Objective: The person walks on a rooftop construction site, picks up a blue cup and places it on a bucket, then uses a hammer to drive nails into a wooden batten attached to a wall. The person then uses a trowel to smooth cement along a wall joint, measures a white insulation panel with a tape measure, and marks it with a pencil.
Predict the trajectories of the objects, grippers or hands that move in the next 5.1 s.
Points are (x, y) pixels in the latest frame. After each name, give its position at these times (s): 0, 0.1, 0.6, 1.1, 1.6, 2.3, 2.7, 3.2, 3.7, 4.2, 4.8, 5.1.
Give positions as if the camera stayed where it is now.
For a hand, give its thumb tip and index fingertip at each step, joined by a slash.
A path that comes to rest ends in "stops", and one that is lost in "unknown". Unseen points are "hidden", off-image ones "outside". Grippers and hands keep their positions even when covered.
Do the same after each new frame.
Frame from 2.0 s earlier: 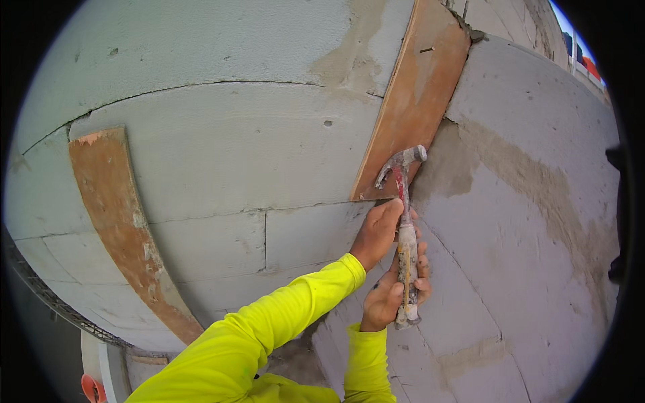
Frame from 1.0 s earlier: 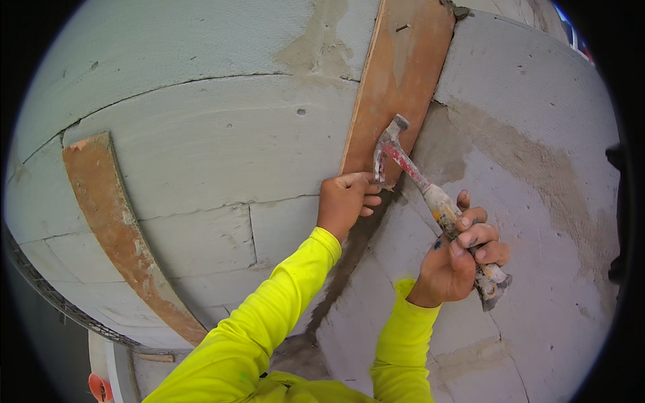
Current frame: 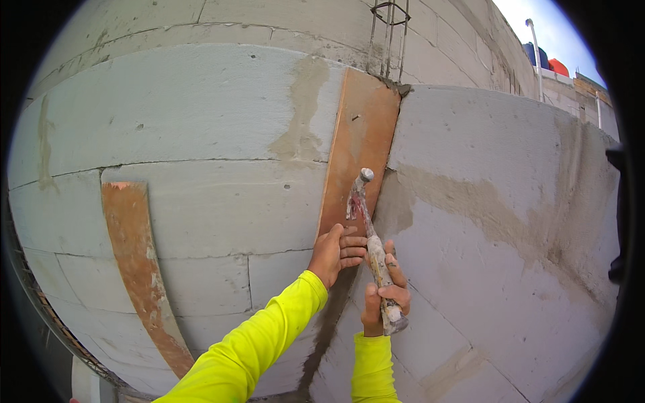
claw hammer: (375, 245) (393, 231) (397, 141) (402, 112) (414, 78) (402, 141) (400, 150) (401, 151) (413, 100) (393, 291) (269, 249) (282, 218)
left hand: (340, 224)/(356, 230) (341, 226)/(356, 233) (353, 206)/(356, 206) (353, 207)/(352, 199) (346, 231)/(353, 222) (348, 227)/(352, 219) (349, 182)/(329, 157) (341, 176)/(328, 158) (334, 177)/(333, 160) (356, 290)/(371, 261) (285, 266)/(286, 259) (287, 239)/(296, 223)
right hand: (367, 289)/(380, 293) (383, 277)/(396, 282) (409, 172)/(422, 178) (429, 117)/(441, 106) (438, 51)/(436, 46) (417, 180)/(428, 183) (400, 195)/(418, 202) (407, 200)/(421, 208) (418, 115)/(429, 110) (391, 296)/(414, 283) (343, 226)/(345, 228) (345, 226)/(345, 229)

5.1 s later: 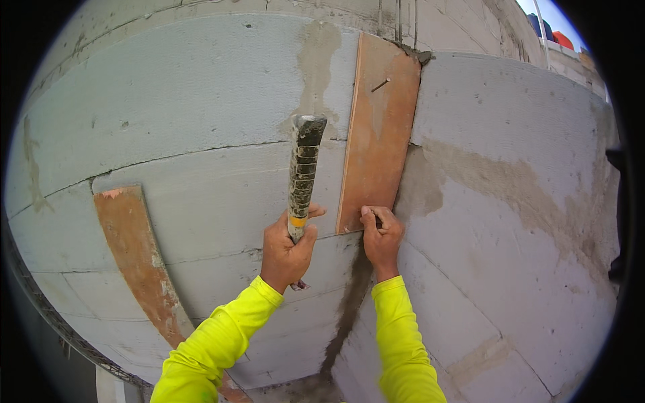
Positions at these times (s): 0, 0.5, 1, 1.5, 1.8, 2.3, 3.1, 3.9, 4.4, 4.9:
claw hammer: (298, 207) (318, 176) (323, 177) (319, 182) (318, 181) (324, 190) (310, 179) (284, 247) (281, 371) (271, 388)
short plywood board with nails: (379, 136) (382, 136) (385, 136) (386, 135) (384, 137) (382, 137) (382, 135) (365, 214) (340, 356) outside
left hand: (306, 229)/(314, 211) (331, 193)/(331, 180) (331, 194)/(334, 181) (332, 199)/(333, 186) (329, 201)/(330, 184) (332, 204)/(334, 192) (327, 195)/(329, 184) (308, 260)/(309, 245) (295, 380)/(302, 371) (272, 401)/(280, 399)
right hand: (367, 208)/(367, 212) (367, 210)/(368, 212) (369, 210)/(370, 213) (370, 210)/(371, 211) (369, 212)/(370, 212) (368, 210)/(369, 210) (369, 211)/(370, 213) (341, 304)/(344, 302) outside outside

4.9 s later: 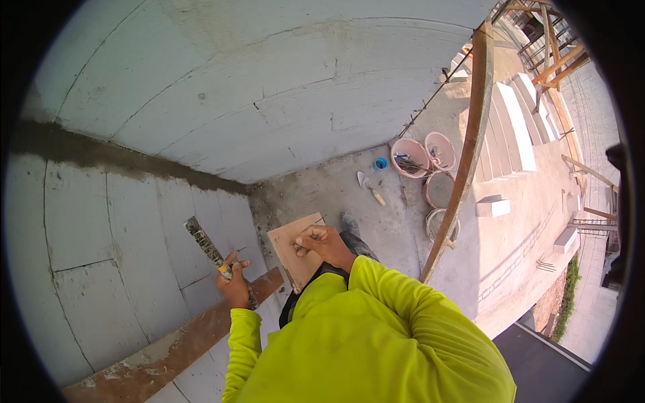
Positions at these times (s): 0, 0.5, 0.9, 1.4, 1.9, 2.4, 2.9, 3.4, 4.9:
claw hammer: (221, 264) (292, 259) (322, 247) (344, 260) (351, 281) (369, 278) (417, 264) (394, 229) hidden
short plywood board with nails: (299, 249) (388, 239) (441, 305) (491, 253) (481, 197) (450, 148) (432, 134) stops
wooden plastering float: hidden hidden hidden hidden hidden hidden (310, 317) (310, 317) (276, 278)
left hand: (236, 264)/(235, 254) (297, 270)/(297, 266) (320, 256)/(310, 254) (349, 270)/(336, 267) (357, 289)/(344, 294) (376, 284)/(364, 286) (418, 271)/(407, 266) (366, 304)/(358, 302) (288, 326)/(290, 311)
right hand: (300, 239)/(299, 242) (409, 245)/(402, 249) (463, 300)/(457, 307) (510, 245)/(506, 251) (488, 192)/(488, 198) (472, 170)/(474, 166) (443, 262)/(440, 246) (403, 235)/(406, 228) (289, 303)/(282, 271)

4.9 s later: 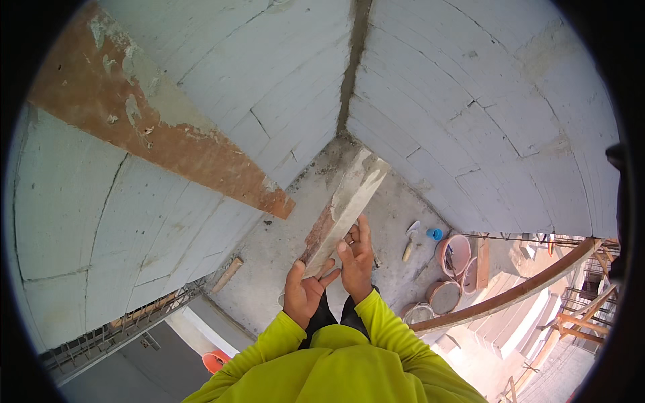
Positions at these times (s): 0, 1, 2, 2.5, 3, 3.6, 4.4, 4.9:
wooden plastering float: (343, 212) hidden hidden hidden outside hidden hidden hidden
left hand: (299, 260)/(313, 249) (253, 108)/(255, 86) (280, 73)/(286, 65) (283, 68)/(287, 59) (273, 75)/(279, 65) (280, 68)/(283, 60) (280, 81)/(282, 72) (283, 82)/(288, 70)

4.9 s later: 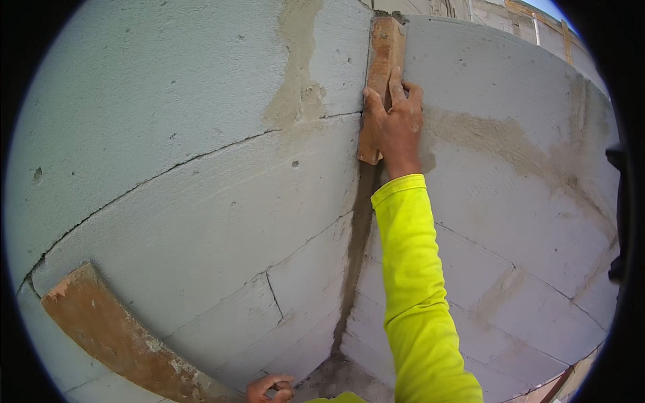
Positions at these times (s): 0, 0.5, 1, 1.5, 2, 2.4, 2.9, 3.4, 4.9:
wooden plastering float: (382, 89) (378, 227) (348, 288) (349, 247) (325, 299) (319, 347) (327, 322) (337, 275) (362, 236)
left hand: (287, 390)/(290, 380) (277, 400)/(283, 390) outside/(266, 393) (265, 402)/(270, 393) (271, 401)/(276, 394) outside/(269, 401) outside outside/(278, 397) unknown
right hand: (369, 100)/(396, 77) (362, 246)/(389, 225) (337, 296)/(359, 276) (338, 278)/(359, 256) (312, 320)/(337, 303) (321, 343)/(330, 345) (326, 319)/(341, 317) (322, 292)/(347, 272) (353, 264)/(368, 241)

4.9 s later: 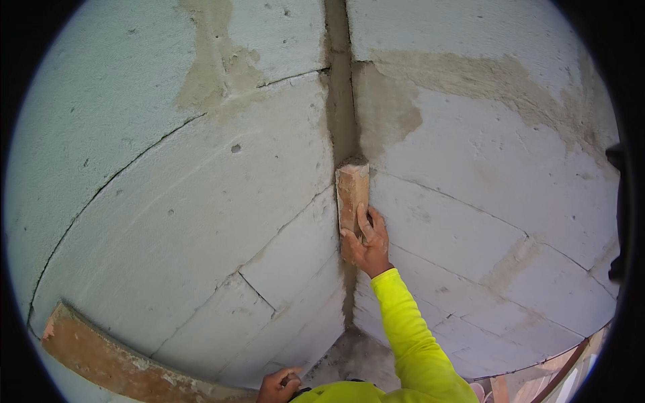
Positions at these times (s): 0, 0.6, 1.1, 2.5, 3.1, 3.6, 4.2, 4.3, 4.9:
wooden plastering float: (353, 210) (356, 168) (362, 82) (314, 320) (368, 402) (391, 368) stops
right hand: (346, 241)/(359, 214) (341, 191)/(358, 155) (335, 87)/(359, 45) (328, 319)/(339, 314) (369, 389)/(383, 388) outside outside outside outside

